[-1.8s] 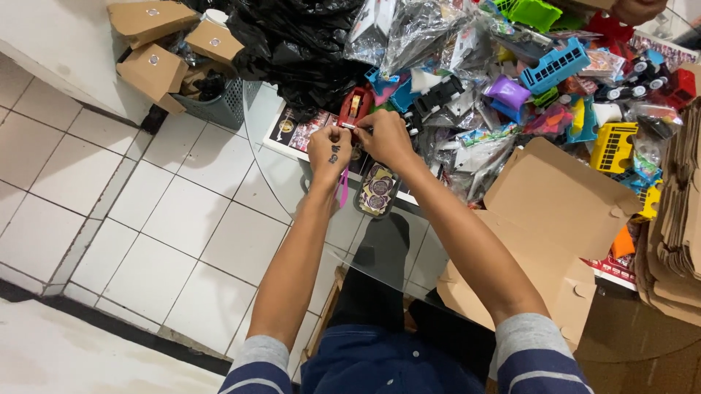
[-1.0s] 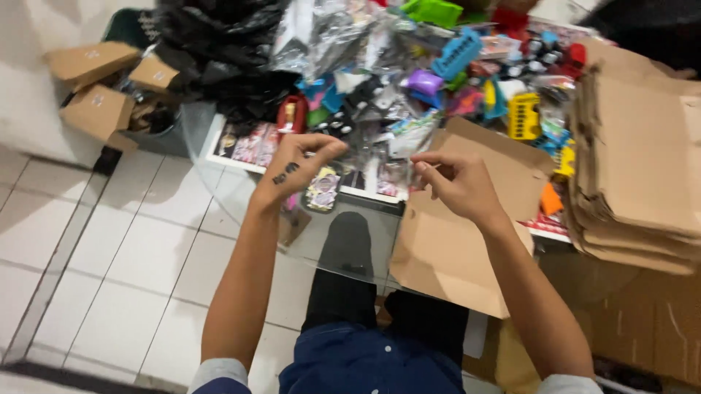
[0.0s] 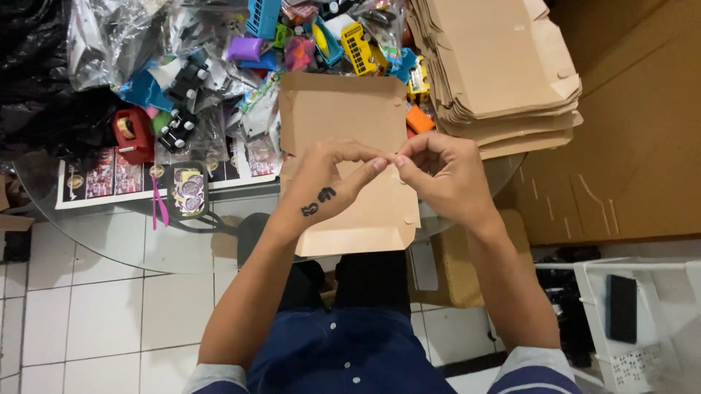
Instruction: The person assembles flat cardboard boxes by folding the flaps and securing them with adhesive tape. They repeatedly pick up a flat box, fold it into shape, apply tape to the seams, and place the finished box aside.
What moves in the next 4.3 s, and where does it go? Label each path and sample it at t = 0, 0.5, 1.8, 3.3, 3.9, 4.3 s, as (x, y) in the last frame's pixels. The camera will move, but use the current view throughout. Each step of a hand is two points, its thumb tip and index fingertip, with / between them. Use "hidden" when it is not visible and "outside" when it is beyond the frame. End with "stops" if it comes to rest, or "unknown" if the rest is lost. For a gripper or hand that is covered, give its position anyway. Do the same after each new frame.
brown cardboard box blank: (348, 159) (348, 159) (364, 150) (357, 145) (335, 136) (356, 140)
piece of clear adhesive tape: (392, 158) (414, 162) hidden hidden hidden hidden
left hand: (389, 161)/(397, 158) (413, 167)/(416, 161) (382, 178)/(387, 170) (363, 200)/(340, 139) (356, 204)/(350, 148) (339, 188)/(337, 126)
right hand: (394, 159)/(396, 157) (417, 164)/(415, 166) (409, 156)/(401, 152) (358, 200)/(360, 172) (358, 202)/(364, 167) (350, 247)/(367, 180)

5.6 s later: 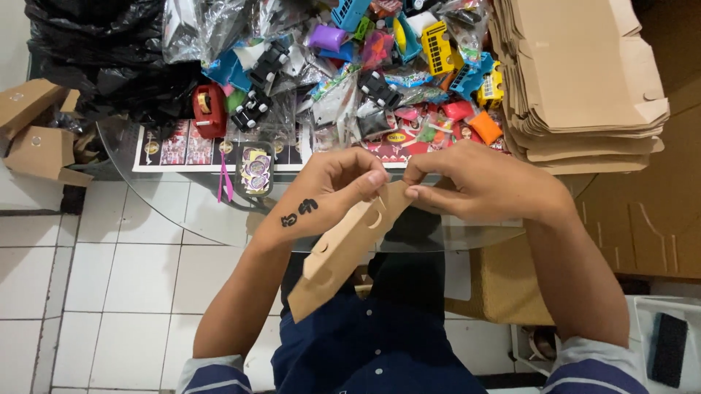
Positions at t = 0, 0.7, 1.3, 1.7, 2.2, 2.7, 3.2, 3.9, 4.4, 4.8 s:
brown cardboard box blank: (372, 219) (375, 229) (386, 217) (395, 220) (404, 221) (401, 219) (400, 214) stops
left hand: (382, 174)/(385, 187) (396, 193)/(397, 199) (397, 191)/(400, 178) (403, 189)/(409, 180) (404, 193)/(402, 170) (408, 183)/(410, 182) (396, 179)/(401, 185) (393, 180)/(396, 187) stops
right hand: (406, 198)/(414, 205) (411, 204)/(411, 213) (427, 172)/(425, 156) (412, 180)/(410, 178) (417, 176)/(414, 187) (413, 179)/(411, 188) (413, 190)/(407, 173) stops

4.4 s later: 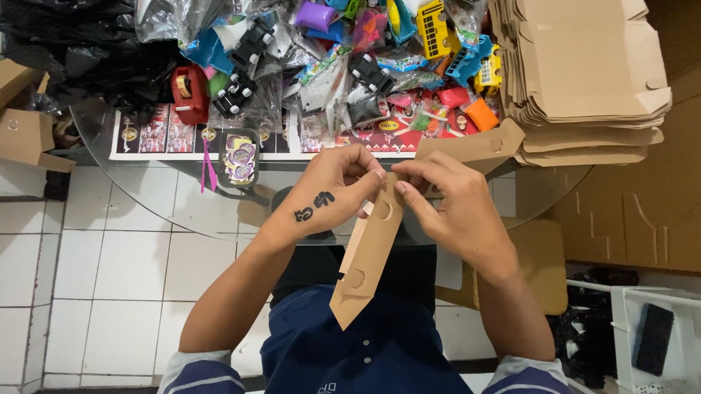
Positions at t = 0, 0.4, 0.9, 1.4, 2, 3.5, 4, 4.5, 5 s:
brown cardboard box blank: (387, 210) (388, 209) (388, 210) (387, 215) (388, 216) (403, 208) (398, 180) (374, 149) (365, 143)
left hand: (382, 176)/(386, 181) (383, 177)/(385, 182) (385, 179)/(384, 183) (390, 184)/(385, 181) (385, 190)/(388, 156) (396, 183)/(397, 179) (385, 170)/(385, 179) (351, 123)/(362, 142) (376, 91)/(379, 98)
right hand: (400, 184)/(392, 168) (400, 185)/(394, 170) (399, 188)/(394, 173) (397, 192)/(395, 179) (409, 190)/(402, 182) (411, 174)/(399, 172) (440, 193)/(433, 167) (464, 220)/(459, 207) (464, 183)/(433, 172)

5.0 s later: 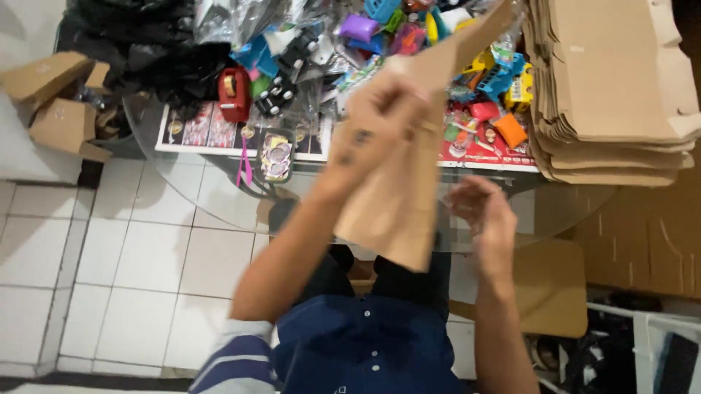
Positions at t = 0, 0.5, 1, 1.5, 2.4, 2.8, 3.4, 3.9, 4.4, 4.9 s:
brown cardboard box blank: (407, 148) (440, 176) (439, 175) (442, 177) (419, 142) (415, 145) (427, 148) (435, 146) (434, 149) (444, 142)
left hand: (423, 99)/(424, 106) (408, 160)/(404, 151) (397, 136)/(389, 135) (391, 139)/(376, 151) (356, 110)/(362, 101) (349, 128)/(351, 124) (358, 161)/(359, 150) (374, 182)/(369, 174) (368, 188)/(374, 190) (385, 184)/(378, 195)
right hand: (496, 193)/(464, 181) (487, 225)/(499, 197) (486, 193)/(499, 179) (512, 123)/(543, 96) (494, 144)/(512, 130) (478, 170)/(482, 161) (499, 174)/(496, 168) (511, 160)/(507, 153) (515, 139)/(509, 132) (535, 144)/(529, 140)

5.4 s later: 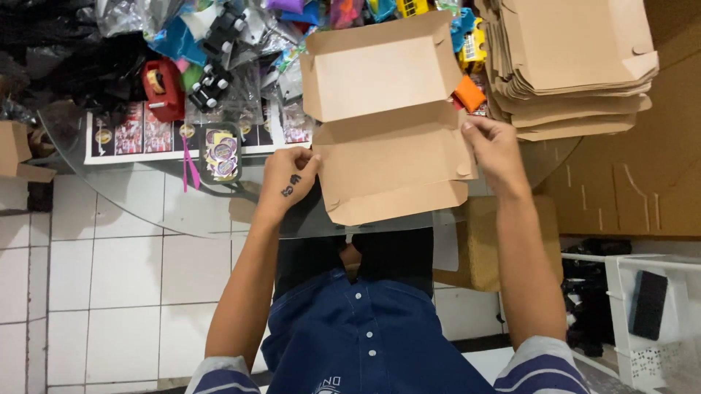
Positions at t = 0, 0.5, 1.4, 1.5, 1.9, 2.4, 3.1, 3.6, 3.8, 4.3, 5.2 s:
brown cardboard box blank: (388, 120) (387, 124) (385, 129) (386, 128) (379, 134) (378, 135) (372, 137) (376, 137) (376, 153) (372, 163) (372, 164)
left hand: (317, 158)/(316, 160) (319, 140)/(309, 147) (322, 144)/(317, 147) (323, 142)/(318, 148) (324, 151)/(317, 150) (331, 138)/(323, 125) (332, 138)/(323, 139) (321, 150)/(312, 135) (328, 170)/(323, 150) (312, 184)/(295, 155) (327, 193)/(329, 181)
right hand: (465, 124)/(457, 118) (440, 139)/(448, 126) (443, 130)/(440, 121) (441, 125)/(441, 118) (437, 121)/(434, 120) (424, 114)/(424, 98) (403, 135)/(412, 108) (417, 131)/(426, 107) (405, 129)/(409, 120) (334, 190)/(340, 173) (386, 183)/(396, 161)

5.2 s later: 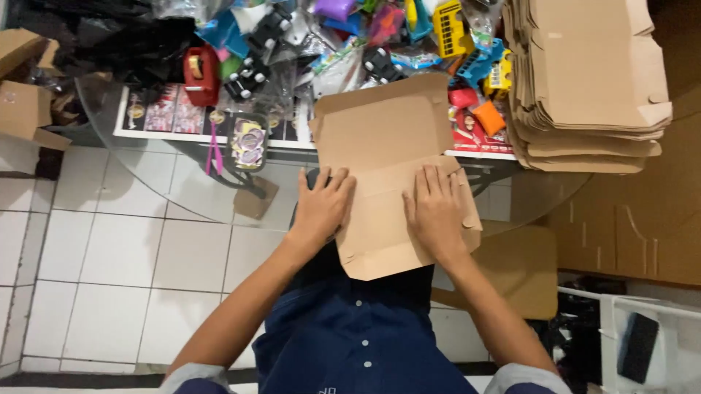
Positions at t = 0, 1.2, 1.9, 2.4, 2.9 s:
left hand: (346, 195)/(350, 183) (329, 155)/(328, 142) (326, 156)/(322, 136) (170, 77)/(183, 95) (190, 75)/(194, 93)
right hand: (405, 192)/(417, 173) (390, 190)/(416, 170) (346, 203)/(362, 176) (347, 199)/(356, 179) (348, 200)/(356, 179)

